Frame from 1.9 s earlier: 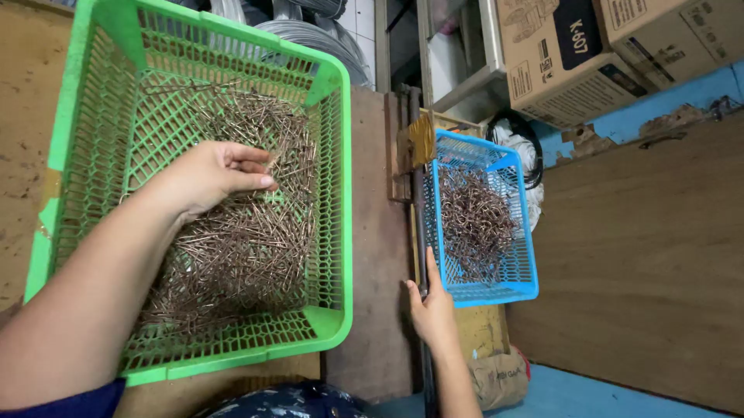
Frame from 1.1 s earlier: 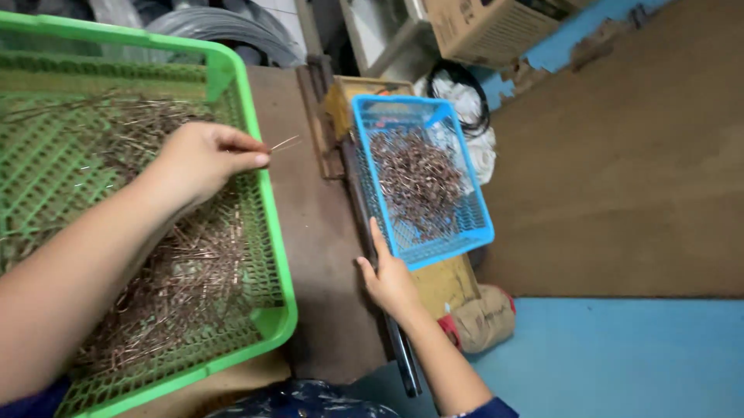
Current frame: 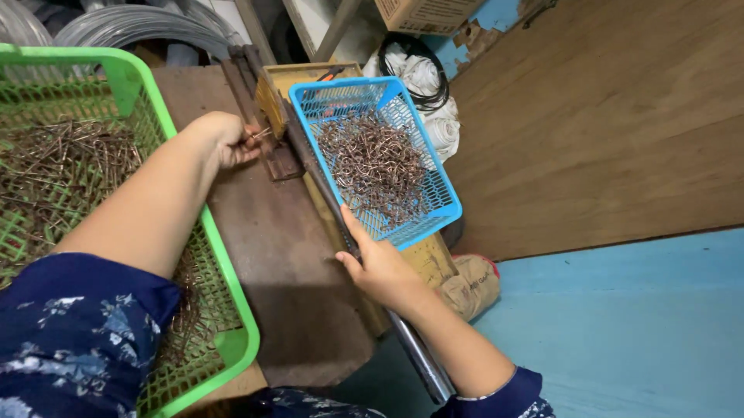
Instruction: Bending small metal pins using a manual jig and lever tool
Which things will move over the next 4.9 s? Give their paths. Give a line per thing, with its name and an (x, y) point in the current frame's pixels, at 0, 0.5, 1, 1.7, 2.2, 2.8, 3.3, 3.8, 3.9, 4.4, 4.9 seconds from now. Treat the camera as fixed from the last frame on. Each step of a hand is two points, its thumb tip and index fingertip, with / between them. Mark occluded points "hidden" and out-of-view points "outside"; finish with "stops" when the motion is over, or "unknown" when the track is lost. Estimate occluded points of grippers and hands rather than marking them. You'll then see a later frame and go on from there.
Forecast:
long metal lever handle: (344, 228) (337, 229) (333, 228) (340, 240) (338, 237) (341, 240) (331, 237) (345, 233) (358, 226) (332, 238) (332, 238)
copper U-shaped wire pin: (260, 135) (267, 131) (279, 127) (275, 132) (275, 132) (275, 132) (270, 140) (274, 147) (275, 167) hidden hidden
left hand: (249, 131)/(262, 130) (263, 125)/(268, 123) (264, 123)/(262, 128) (387, 218)/(386, 178) (377, 217)/(382, 183) (380, 218)/(385, 186) (259, 150)/(251, 137) (263, 147)/(263, 150) (266, 163)/(265, 167) (222, 187)/(217, 183) (257, 179)/(249, 121)
right hand: (340, 259)/(341, 205) (335, 261)/(336, 212) (329, 260)/(333, 211) (330, 273)/(342, 247) (335, 263)/(344, 253) (331, 259)/(343, 255) (329, 268)/(336, 223) (341, 270)/(345, 213) (351, 259)/(352, 196) (329, 269)/(337, 227) (329, 267)/(337, 226)

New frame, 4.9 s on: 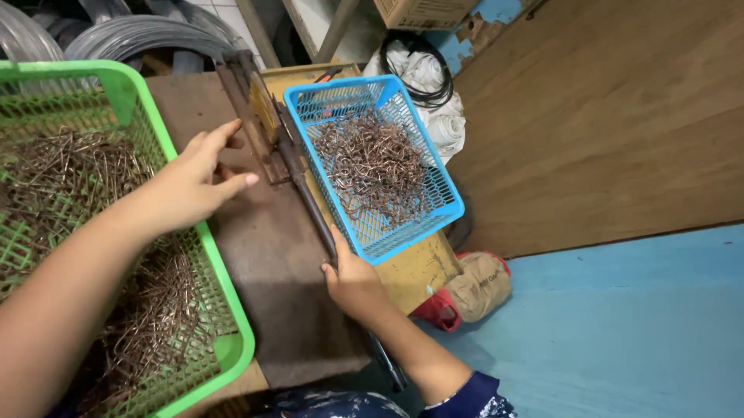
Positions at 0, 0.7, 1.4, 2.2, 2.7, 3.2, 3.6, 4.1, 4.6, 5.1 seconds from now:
long metal lever handle: (329, 239) (332, 234) (335, 229) (333, 229) (335, 230) (337, 230) (338, 227) (335, 227) (331, 226) (348, 240)
copper U-shaped wire pin: hidden hidden hidden hidden (88, 226) (118, 230) (108, 226) (96, 222) (83, 217) (242, 158)
left hand: (246, 181)/(236, 123) (171, 236)/(165, 209) (145, 243)/(70, 199) (84, 265)/(96, 234) (87, 246)/(101, 218) (128, 241)/(125, 226) (73, 289)/(82, 291) (35, 253)/(49, 245) (92, 231)/(83, 213) (216, 157)/(213, 166)
right hand: (326, 268)/(334, 227) (328, 259)/(337, 221) (333, 254)/(342, 219) (330, 256)/(340, 219) (331, 256)/(340, 219) (334, 256)/(343, 219) (333, 253)/(344, 217) (331, 251)/(342, 216) (327, 256)/(337, 212) (340, 268)/(338, 209)

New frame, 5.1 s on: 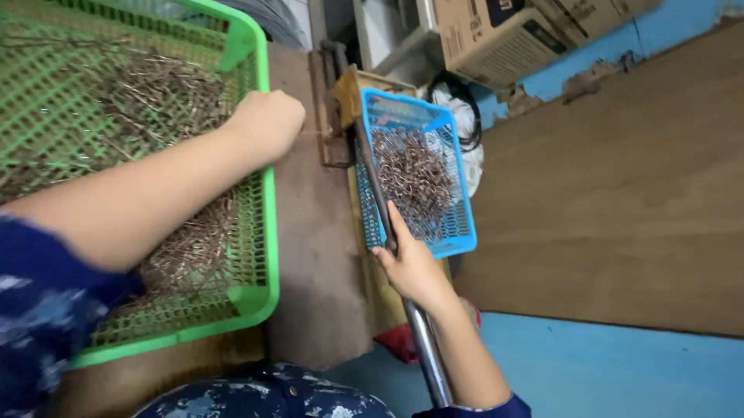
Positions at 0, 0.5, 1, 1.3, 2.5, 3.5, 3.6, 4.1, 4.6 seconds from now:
long metal lever handle: (388, 232) (396, 231) (397, 232) (398, 233) (372, 231) (364, 238) stops
copper U-shaped wire pin: (312, 132) (323, 122) (324, 121) (324, 123) (353, 126) hidden hidden hidden hidden
left hand: (290, 123)/(284, 130) (302, 122)/(299, 114) (305, 128)/(303, 123) (308, 127)/(303, 123) (329, 121)/(330, 89) (402, 223)/(407, 197) (399, 223)/(405, 201) (397, 222)/(408, 198) (376, 174)/(380, 157)
right hand: (374, 255)/(387, 202) (385, 256)/(394, 206) (384, 257)/(393, 205) (384, 256)/(394, 207) (364, 262)/(381, 218) (355, 254)/(369, 242) stops

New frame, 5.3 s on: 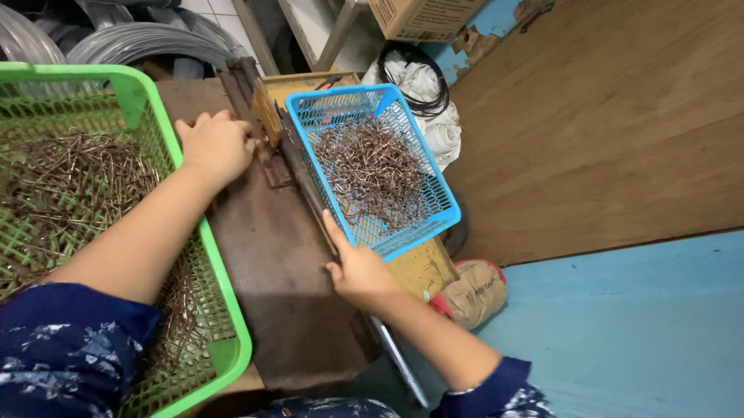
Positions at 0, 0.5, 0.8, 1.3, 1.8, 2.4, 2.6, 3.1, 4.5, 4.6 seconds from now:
long metal lever handle: (328, 232) (365, 202) (326, 233) (321, 233) (327, 230) (330, 224) (328, 225) (324, 225) (323, 232) (325, 232)
copper U-shaped wire pin: (263, 143) (276, 174) hidden hidden hidden hidden hidden hidden hidden hidden
left hand: (248, 143)/(250, 142) (260, 165)/(258, 169) (221, 177)/(209, 171) (247, 177)/(237, 148) (204, 213)/(202, 198) (166, 250)/(109, 199) (166, 255)/(110, 208) (129, 244)/(113, 233) (225, 176)/(224, 164) (238, 161)/(238, 152)
right hand: (328, 267)/(326, 211) (359, 226)/(350, 167) (328, 267)/(329, 215) (322, 268)/(324, 218) (325, 261)/(332, 215) (329, 256)/(335, 210) (328, 259)/(333, 211) (328, 258)/(328, 210) (327, 265)/(327, 216) (329, 267)/(327, 216)

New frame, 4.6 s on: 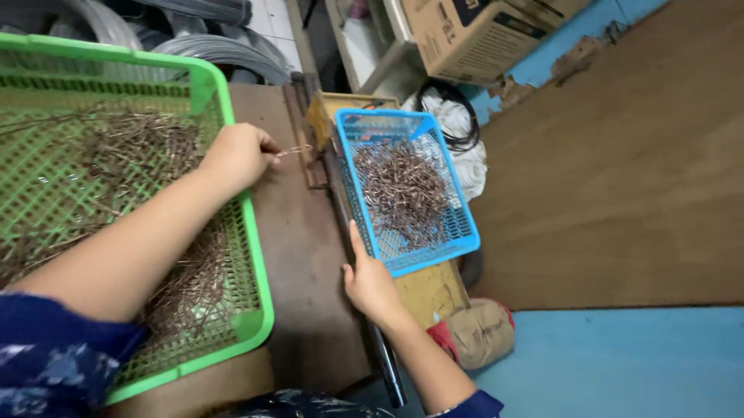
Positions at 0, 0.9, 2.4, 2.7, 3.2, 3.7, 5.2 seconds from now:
long metal lever handle: (348, 237) (358, 231) (360, 241) (356, 245) (356, 249) (357, 246) (383, 232)
copper U-shaped wire pin: (293, 151) (313, 151) (321, 146) (321, 146) hidden hidden (304, 180)
left hand: (278, 161)/(280, 154) (305, 157)/(305, 147) (408, 215)/(399, 189) (403, 220)/(399, 194) (398, 221)/(398, 194) (398, 222)/(398, 191) (295, 176)/(291, 173)
right hand: (346, 271)/(352, 222) (355, 263)/(358, 213) (348, 266)/(362, 238) (347, 268)/(358, 245) (352, 265)/(360, 246) (352, 265)/(360, 240) (375, 258)/(380, 203)

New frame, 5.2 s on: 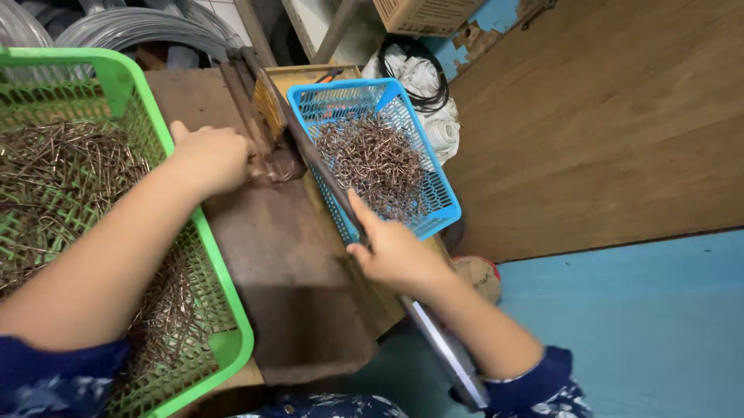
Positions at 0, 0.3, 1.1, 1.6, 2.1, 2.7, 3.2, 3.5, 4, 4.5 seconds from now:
long metal lever handle: (357, 223) (328, 228) (325, 230) (331, 223) stops
copper U-shaped wire pin: hidden hidden hidden hidden hidden (127, 241) (58, 216) (16, 246) (106, 220) (115, 204)
left hand: (252, 170)/(247, 167) (206, 180)/(196, 163) (211, 203)/(203, 175) (170, 243)/(105, 196) (189, 265)/(139, 228) (132, 241)/(133, 241) (54, 197)/(71, 167) outside/(43, 155) (124, 225)/(134, 209) (115, 211)/(129, 198)
right hand: (352, 252)/(350, 192) (329, 260)/(334, 212) (327, 260)/(333, 214) (330, 254)/(337, 209) stops

